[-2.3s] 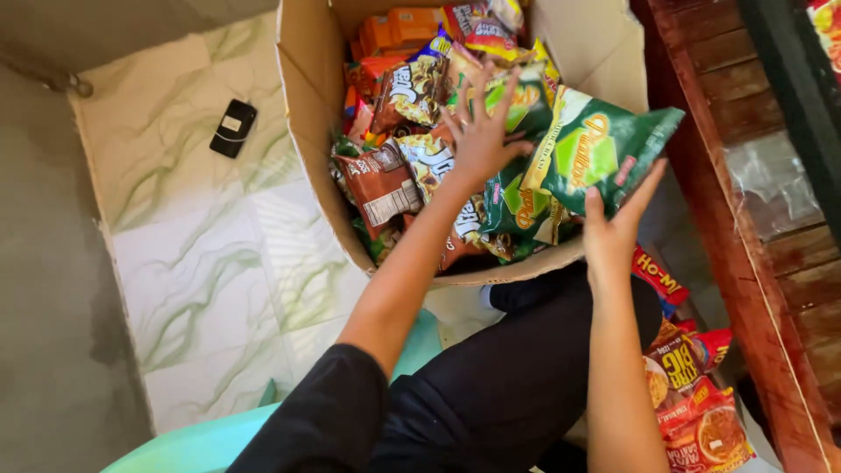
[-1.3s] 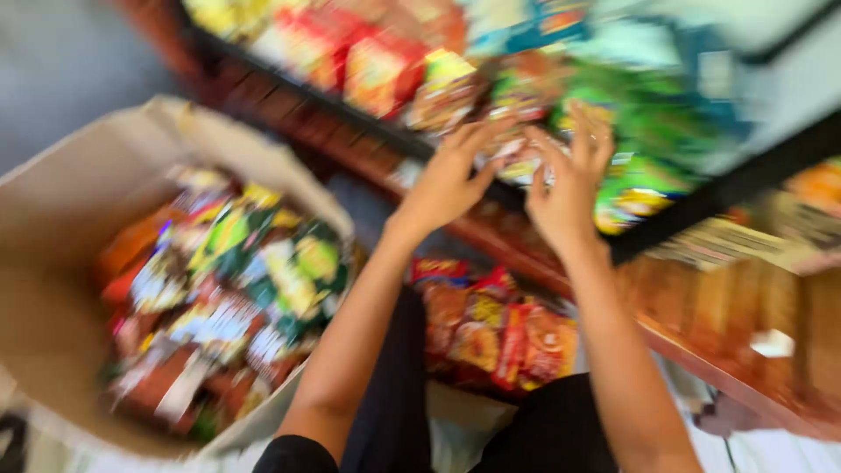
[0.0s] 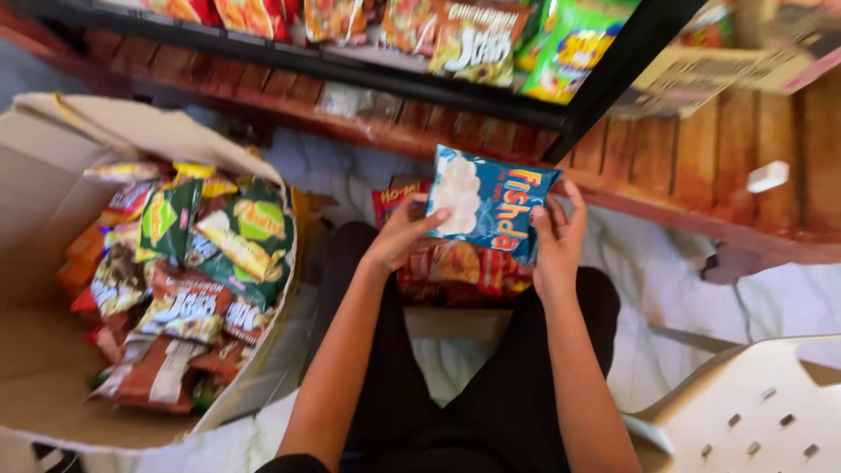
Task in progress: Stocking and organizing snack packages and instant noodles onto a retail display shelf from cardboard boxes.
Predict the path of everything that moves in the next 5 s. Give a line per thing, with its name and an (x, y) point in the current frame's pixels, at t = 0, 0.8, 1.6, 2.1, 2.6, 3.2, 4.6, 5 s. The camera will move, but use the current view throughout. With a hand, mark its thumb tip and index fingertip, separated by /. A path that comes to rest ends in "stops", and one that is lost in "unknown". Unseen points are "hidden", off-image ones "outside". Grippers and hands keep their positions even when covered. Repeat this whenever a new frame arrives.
blue Fishda bag: (489, 204) (484, 230) (483, 232) (488, 216) (496, 246) (438, 202) (212, 338) (212, 338)
left hand: (440, 212)/(433, 202) (435, 208)/(445, 214) (430, 208)/(441, 221) (454, 248)/(438, 194) (477, 265)/(473, 239) (414, 228)/(404, 203) (257, 160)/(248, 117) outside
right hand: (539, 209)/(565, 184) (538, 218)/(519, 216) (540, 216)/(517, 218) (540, 217)/(535, 210) (539, 212)/(532, 215) (460, 209)/(465, 190) (288, 211)/(263, 183) outside

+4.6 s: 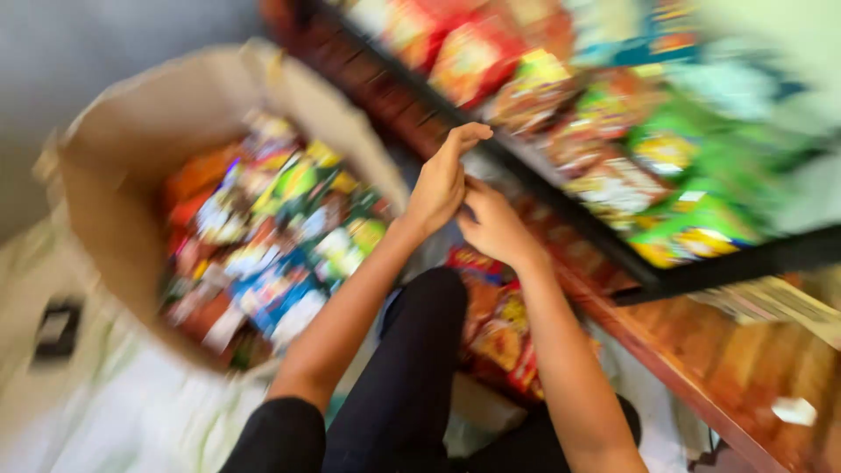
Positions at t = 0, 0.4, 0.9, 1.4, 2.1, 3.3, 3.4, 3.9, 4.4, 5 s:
blue Fishda bag: (736, 81) (736, 81) (733, 116) (481, 192) (300, 216) (313, 223) stops
blue Fishda bag: (631, 29) (631, 29) (631, 29) (631, 29) hidden (713, 41) (696, 119) (565, 306) (576, 310) (535, 216)
left hand: (459, 165)/(482, 134) (704, 97)/(718, 72) (671, 111)/(682, 111) (439, 196)/(426, 176) (337, 304)/(327, 284) (622, 85)/(692, 54) (610, 147)/(683, 128) (546, 277)/(539, 252) (543, 266)/(552, 277) (432, 214)/(416, 177)
right hand: (451, 213)/(444, 183) (706, 128)/(700, 94) (746, 214)/(781, 167) (529, 225)/(574, 182) (325, 264)/(309, 230) (705, 151)/(743, 128) (753, 207)/(731, 179) (591, 316)/(580, 305) (635, 321)/(601, 308) (575, 220)/(565, 207)

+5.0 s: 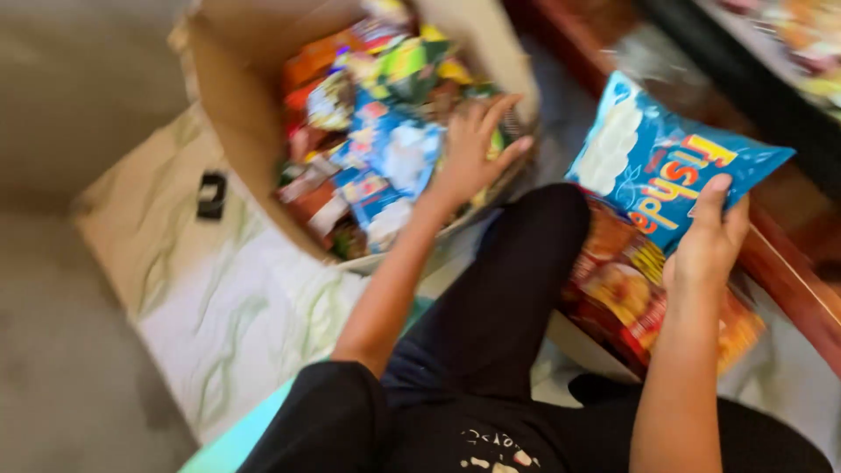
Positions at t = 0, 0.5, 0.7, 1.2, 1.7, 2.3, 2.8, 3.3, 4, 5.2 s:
blue Fishda bag: (392, 147) (359, 140) (362, 134) (362, 118) stops
blue Fishda bag: (664, 164) (409, 191) stops
brown Mang Juan chicharron bag: outside outside outside outside outside (678, 258) (651, 182) (438, 71) stops
green Super Crunch corn chips bag: outside outside outside outside outside outside outside outside outside (525, 122)
left hand: (525, 145)/(514, 97) (408, 131)/(401, 109) (387, 116)/(397, 108) (740, 110)/(769, 57) outside (671, 238)/(652, 206) (625, 181)/(596, 144) (444, 165)/(437, 140) (786, 157)/outside (473, 127)/(466, 103)
right hand: (725, 177)/(718, 155) (432, 178)/(431, 152) (429, 204)/(423, 170) (798, 166)/outside (838, 213)/outside (715, 270)/(711, 259) (635, 215)/(686, 168) (459, 185)/(451, 147) outside (514, 159)/(564, 100)

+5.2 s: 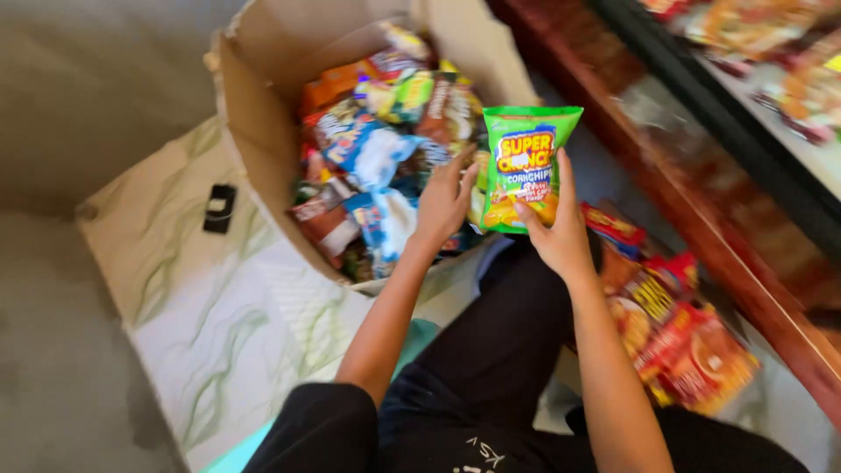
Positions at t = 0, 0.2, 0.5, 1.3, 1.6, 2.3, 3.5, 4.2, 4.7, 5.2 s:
green Super Crunch corn chips bag: (526, 168) (477, 155) (484, 156) stops
green Super Crunch corn chips bag: hidden hidden hidden outside outside outside (691, 397) (737, 367) (775, 363) (535, 115)
left hand: (476, 171)/(471, 147) (422, 204)/(414, 180) (439, 204)/(449, 174) outside outside (836, 190)/outside (673, 356)/(692, 328) (678, 294)/(674, 297) (714, 282)/(687, 283) (475, 125)/(476, 121)
right hand: (515, 204)/(564, 153) (481, 184)/(506, 132) (465, 209)/(454, 183) outside outside outside (762, 423)/(739, 433) (814, 409)/(779, 404) outside/(819, 414) (717, 301)/(732, 290)

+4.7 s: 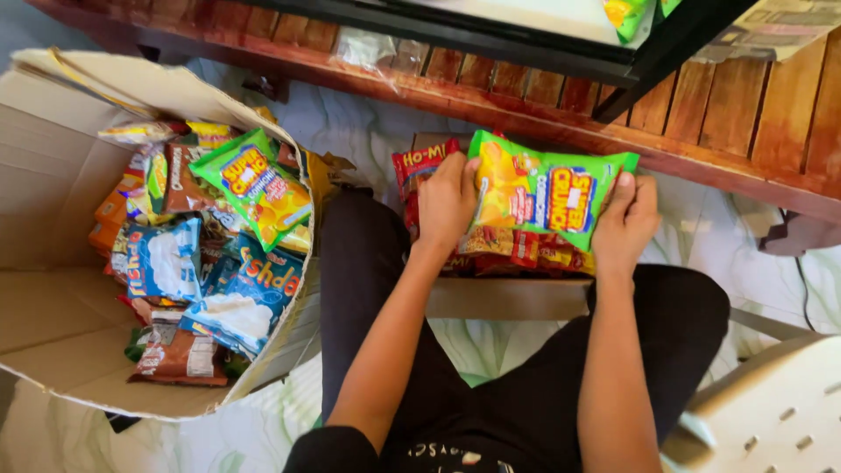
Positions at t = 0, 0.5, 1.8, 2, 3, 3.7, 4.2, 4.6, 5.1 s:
green Super Crunch corn chips bag: (545, 192) (235, 141) (144, 254) stops
green Super Crunch corn chips bag: outside outside outside outside outside (554, 114) (503, 211) (510, 230) (500, 223)
left hand: (474, 161)/(463, 174) (199, 184)/(204, 178) (267, 304)/(193, 261) (301, 290)/(243, 251) (549, 130)/(548, 77) (493, 136)/(491, 104) (464, 211)/(462, 188) (440, 200)/(475, 195) (425, 186)/(446, 198)
right hand: (626, 177)/(618, 195) (493, 171)/(496, 155) (274, 221)/(249, 191) (274, 247)/(242, 203) (590, 43)/outside (586, 244)/(613, 165) (559, 214)/(568, 207) (575, 200)/(568, 221) (572, 197)/(562, 208)

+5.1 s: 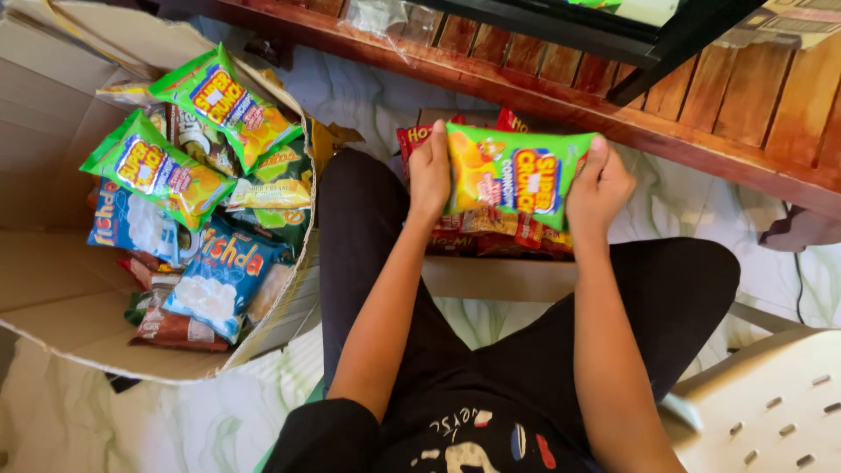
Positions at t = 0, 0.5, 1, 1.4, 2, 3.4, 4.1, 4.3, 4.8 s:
green Super Crunch corn chips bag: (515, 175) (523, 166) (233, 136) (273, 166) (272, 191) stops
green Super Crunch corn chips bag: outside outside outside outside outside (176, 205) (218, 229) stops
green Super Crunch corn chips bag: outside outside outside outside outside outside outside outside (549, 121)
left hand: (443, 125)/(463, 142) (452, 126)/(454, 132) (224, 207)/(237, 205) (297, 227)/(315, 243) (496, 69)/(490, 23) (251, 229)/(172, 242) outside outside (514, 95)/(508, 83)
right hand: (598, 137)/(585, 152) (618, 122)/(594, 151) (267, 175)/(228, 121) (280, 223)/(267, 195) (559, 65)/(555, 26) (274, 207)/(252, 193) (554, 111)/(591, 53) (551, 117)/(592, 56) (559, 107)/(586, 53)

